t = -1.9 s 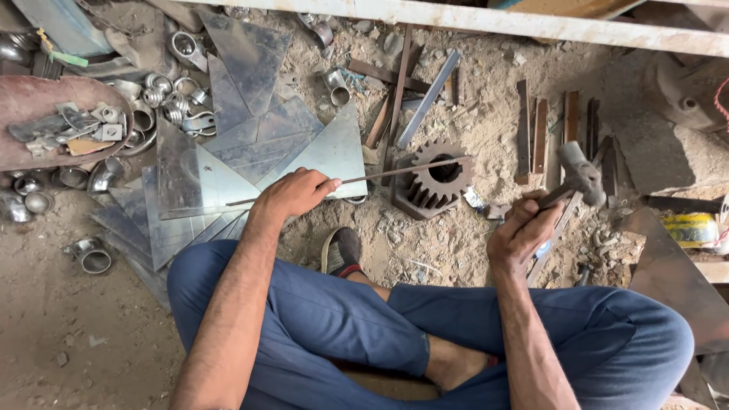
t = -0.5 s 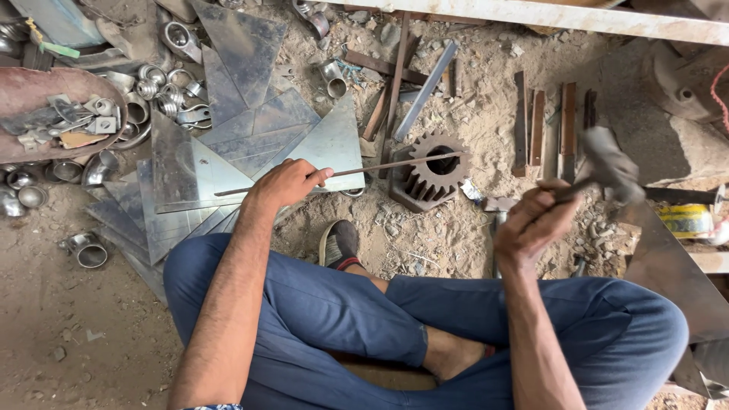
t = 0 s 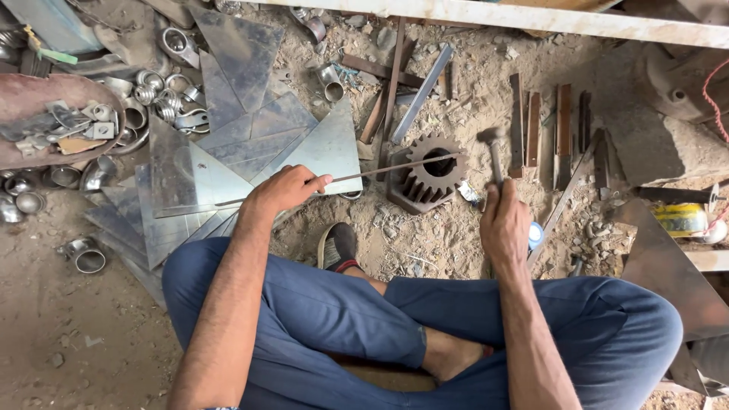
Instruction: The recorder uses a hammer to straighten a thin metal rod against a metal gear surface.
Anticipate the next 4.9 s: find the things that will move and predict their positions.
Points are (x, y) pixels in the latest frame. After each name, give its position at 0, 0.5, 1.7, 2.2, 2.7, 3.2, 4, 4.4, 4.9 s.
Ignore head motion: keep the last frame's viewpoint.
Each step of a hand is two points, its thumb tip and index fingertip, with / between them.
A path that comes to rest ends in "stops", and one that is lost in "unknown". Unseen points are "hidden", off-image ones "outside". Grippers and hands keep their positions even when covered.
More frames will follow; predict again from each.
ball-peen hammer with dark handle: (498, 173) (497, 181) (483, 178) (564, 180) (574, 173) (491, 174) (591, 194) (500, 165) (510, 167)
right hand: (494, 189)/(493, 188) (492, 199)/(488, 203) (493, 210)/(487, 196) (529, 199)/(520, 190) (543, 191)/(535, 187) (485, 199)/(490, 198) (540, 192)/(548, 176) (493, 188)/(493, 185) (497, 192)/(498, 188)

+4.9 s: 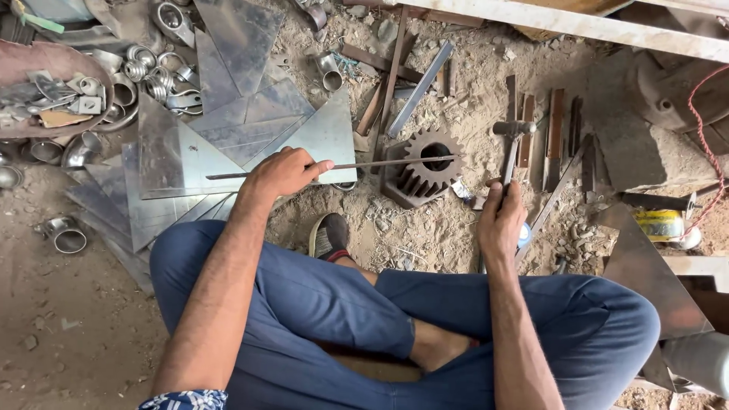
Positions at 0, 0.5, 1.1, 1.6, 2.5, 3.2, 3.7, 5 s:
thin flat metal rod: (331, 166) (335, 168) (335, 172) (333, 168) (335, 172) (333, 175) (334, 176) (339, 181)
ball-peen hammer with dark handle: (509, 165) (495, 165) (452, 181) (466, 184) (501, 167) (476, 175) (457, 182) (451, 181)
left hand: (332, 165)/(305, 186) (332, 166)/(303, 189) (333, 167)/(306, 188) (334, 167)/(307, 187) (332, 171)/(313, 191) (333, 172)/(312, 192) (333, 174)/(303, 197) (335, 179)/(315, 205)
right hand: (495, 189)/(497, 186) (489, 186)/(483, 190) (451, 202)/(461, 196) (477, 195)/(477, 200) (501, 188)/(495, 189) (474, 200)/(475, 203) (462, 199)/(469, 184) (449, 200)/(454, 165)

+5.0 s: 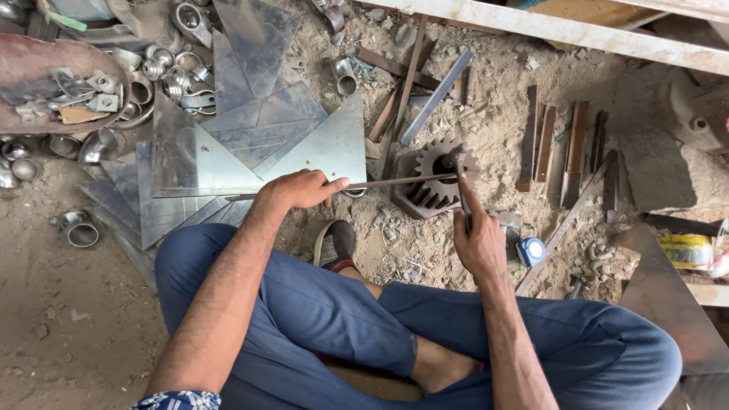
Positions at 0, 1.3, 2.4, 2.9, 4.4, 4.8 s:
thin flat metal rod: (350, 186) (357, 186) (359, 186) (356, 176) (361, 163) (364, 164)
ball-peen hammer with dark handle: (464, 192) (460, 193) (462, 193) (464, 196) (537, 167) (487, 175)
left hand: (346, 183)/(324, 209) (349, 183)/(323, 201) (348, 182)/(331, 190) (338, 182)/(330, 182) (347, 168)/(337, 170) (344, 169)/(333, 174)
right hand: (461, 211)/(467, 176) (456, 214)/(466, 177) (458, 213)/(469, 180) (461, 210)/(471, 179) (510, 192)/(536, 166) (477, 197)/(492, 167)

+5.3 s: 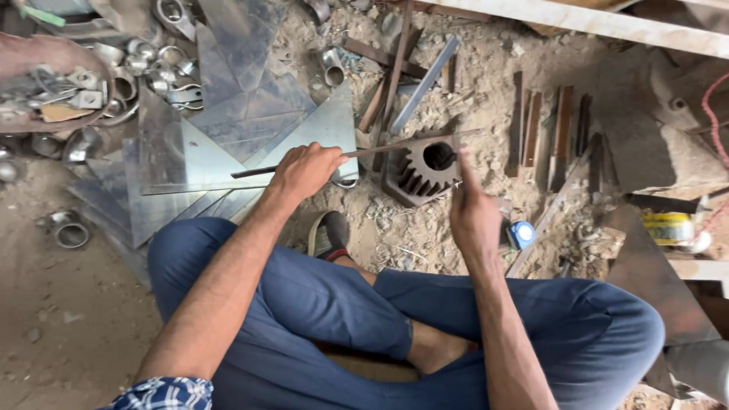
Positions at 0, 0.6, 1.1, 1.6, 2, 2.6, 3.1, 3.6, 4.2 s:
thin flat metal rod: (355, 154) (359, 156) (362, 151) (372, 153) (380, 153) (383, 144) (383, 152) stops
ball-peen hammer with dark handle: (460, 163) (458, 164) (458, 160) (459, 161) (508, 147) (455, 162) (514, 149) (448, 176) (462, 160)
left hand: (344, 163)/(335, 168) (347, 165)/(335, 170) (326, 169)/(320, 171) (338, 168)/(309, 180) (340, 169)/(316, 179) (332, 165)/(334, 162) (341, 168)/(341, 170) (338, 167)/(337, 163) (339, 169)/(336, 172)
right hand: (468, 184)/(479, 153) (463, 184)/(476, 153) (454, 188)/(464, 150) (456, 176)/(471, 147) (483, 178)/(507, 154) (450, 183)/(464, 147) (497, 180)/(524, 157) (445, 197)/(448, 162) (464, 182)/(477, 152)

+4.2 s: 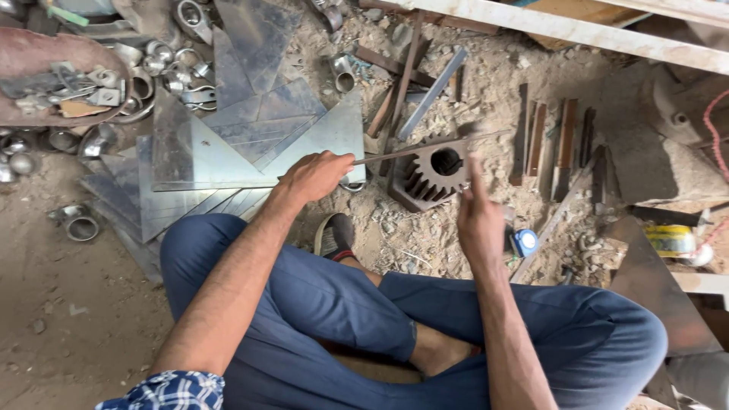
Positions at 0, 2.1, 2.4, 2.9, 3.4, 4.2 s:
thin flat metal rod: (395, 154) (406, 152) (410, 150) (412, 149) (411, 144) (411, 136)
ball-peen hammer with dark handle: (472, 165) (444, 195) stops
left hand: (348, 170)/(344, 173) (359, 167)/(353, 170) (358, 166)/(353, 167) (360, 161)/(354, 162) (355, 164)/(350, 163) (350, 150)/(341, 153)
right hand: (472, 187)/(486, 157) (444, 321)/(434, 295) (428, 362)/(420, 329) (418, 342)/(415, 327) outside/(386, 396) outside

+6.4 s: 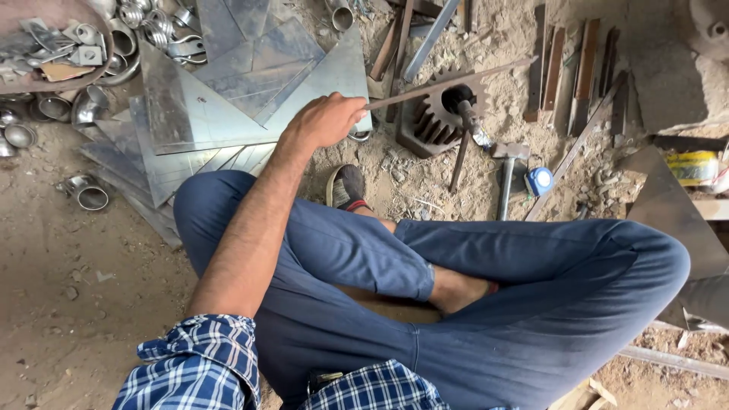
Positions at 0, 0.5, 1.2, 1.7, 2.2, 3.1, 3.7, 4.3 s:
thin flat metal rod: (417, 92) (408, 83) (402, 101) (406, 101) (404, 100) (391, 112) (385, 112) (372, 109)
ball-peen hammer with dark handle: (465, 139) (465, 139) (465, 139) (453, 146) (458, 136) (472, 114) stops
left hand: (365, 112)/(357, 114) (355, 109)/(346, 114) (355, 123)/(347, 128) (353, 116)/(347, 120) (354, 117)/(344, 123) (343, 140)/(337, 139) (344, 124)/(332, 132) (334, 116)/(307, 144)

